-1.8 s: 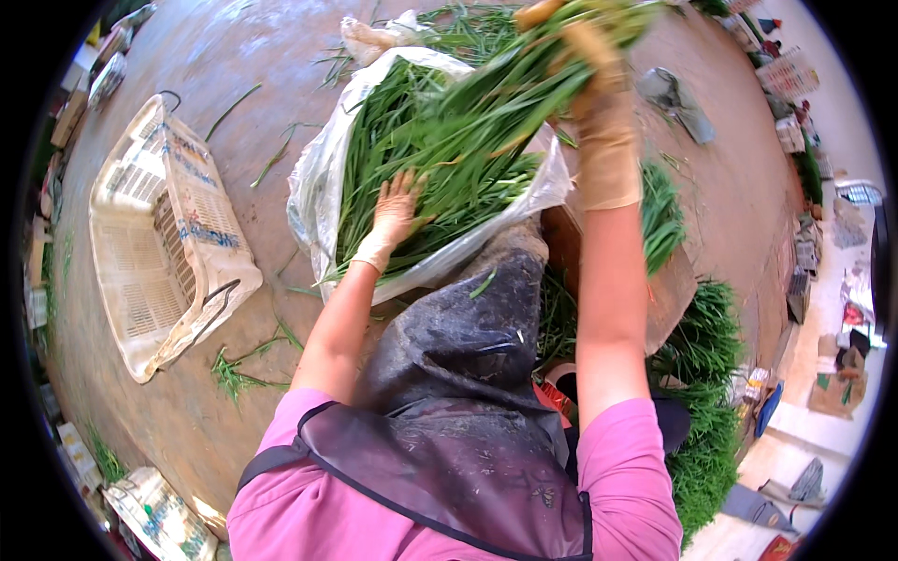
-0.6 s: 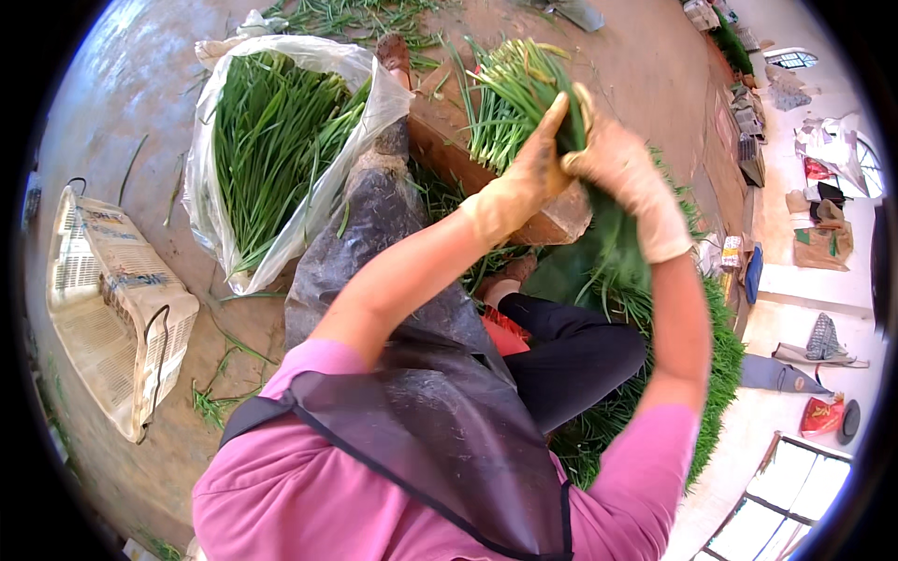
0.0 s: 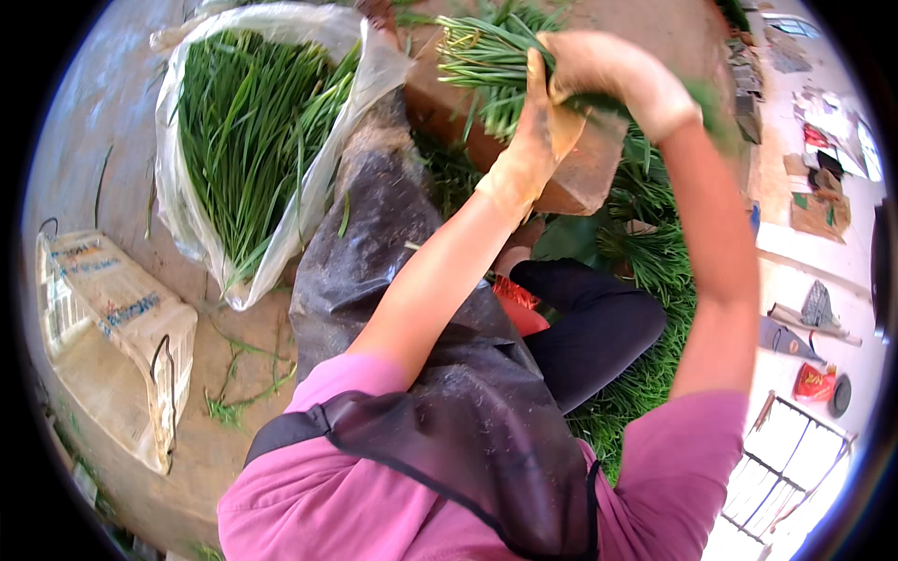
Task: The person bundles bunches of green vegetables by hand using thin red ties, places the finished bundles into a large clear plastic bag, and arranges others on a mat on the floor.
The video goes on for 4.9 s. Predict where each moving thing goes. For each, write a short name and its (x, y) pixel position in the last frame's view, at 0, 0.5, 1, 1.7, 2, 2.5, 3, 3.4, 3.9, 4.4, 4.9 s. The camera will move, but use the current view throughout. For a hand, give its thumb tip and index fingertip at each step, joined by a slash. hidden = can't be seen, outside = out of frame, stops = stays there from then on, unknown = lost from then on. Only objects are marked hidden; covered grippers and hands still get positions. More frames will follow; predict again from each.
bunch of green garlic chives: (582, 77) (566, 219) (389, 298) (366, 287) (371, 290) (356, 288) (343, 284) (348, 284) (348, 290) (340, 280) (355, 277)
left hand: (521, 52)/(564, 46) (497, 332)/(505, 286) (359, 412)/(372, 384) (330, 399)/(339, 390) (352, 393)/(353, 371) (330, 396)/(335, 373) (305, 394)/(331, 375) (304, 399)/(339, 384) (303, 399)/(342, 390) (296, 395)/(335, 390) (299, 385)/(339, 384)
right hand: (553, 83)/(544, 58) (665, 192)/(654, 145) (499, 223)/(501, 196) (480, 195)/(485, 182) (436, 257)/(447, 239) (432, 219)/(421, 214) (468, 197)/(457, 204) (474, 205)/(461, 210) (464, 208)/(467, 206) (470, 212)/(473, 197) (446, 222)/(435, 217)

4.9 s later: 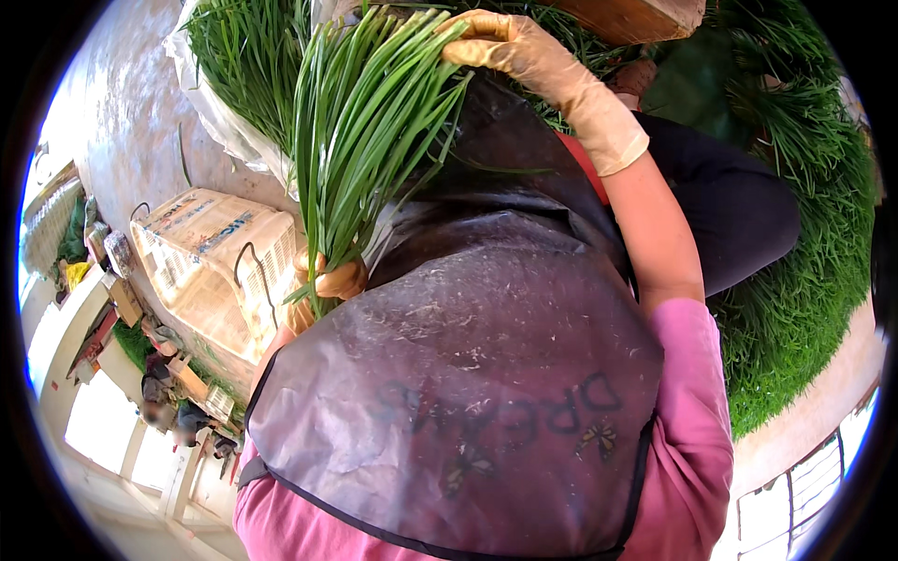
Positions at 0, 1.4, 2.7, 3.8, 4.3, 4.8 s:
bunch of green garlic chives: (359, 140) (364, 142) (363, 150) (377, 161) stops
left hand: (309, 264)/(344, 260) (329, 270)/(356, 250) (330, 278)/(342, 252) (321, 292)/(340, 254) (329, 285)/(340, 247) (310, 290)/(307, 266)
right hand: (447, 51)/(443, 51) (465, 56)/(460, 48) (511, 37)/(489, 26) (497, 39)/outside (450, 54)/(431, 45) (516, 40)/outside

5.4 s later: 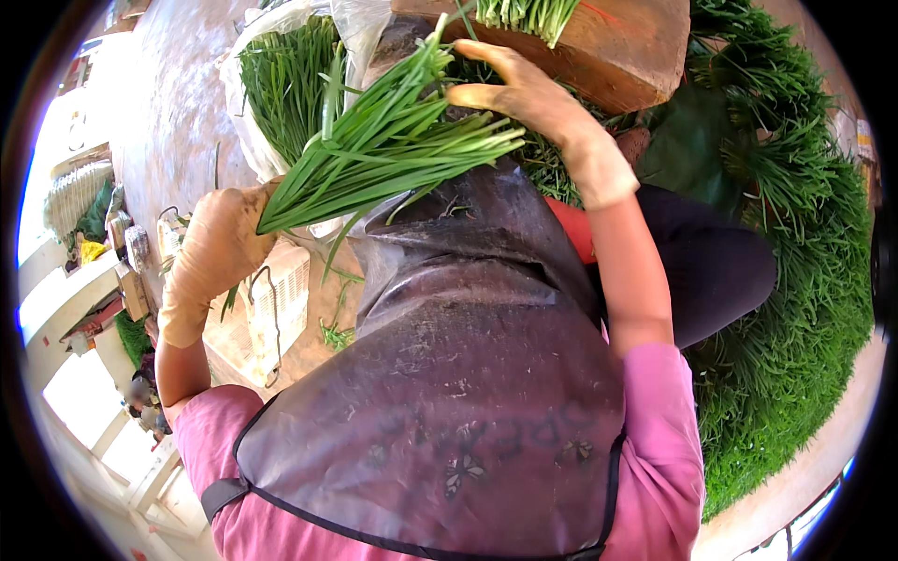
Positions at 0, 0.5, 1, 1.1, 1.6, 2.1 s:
bunch of green garlic chives: (376, 154) (378, 176) (366, 182) (364, 185) (384, 183) (394, 192)
left hand: (270, 227)/(285, 190) (272, 232)/(300, 170) (276, 236)/(297, 176) (278, 236)/(299, 178) (307, 232)/(324, 174) (306, 239)/(336, 186)
right hand: (456, 94)/(463, 61) (459, 118)/(464, 112) (545, 99)/(548, 94) (511, 105)/(507, 96) (453, 129)/(445, 122) (454, 118)/(453, 128)

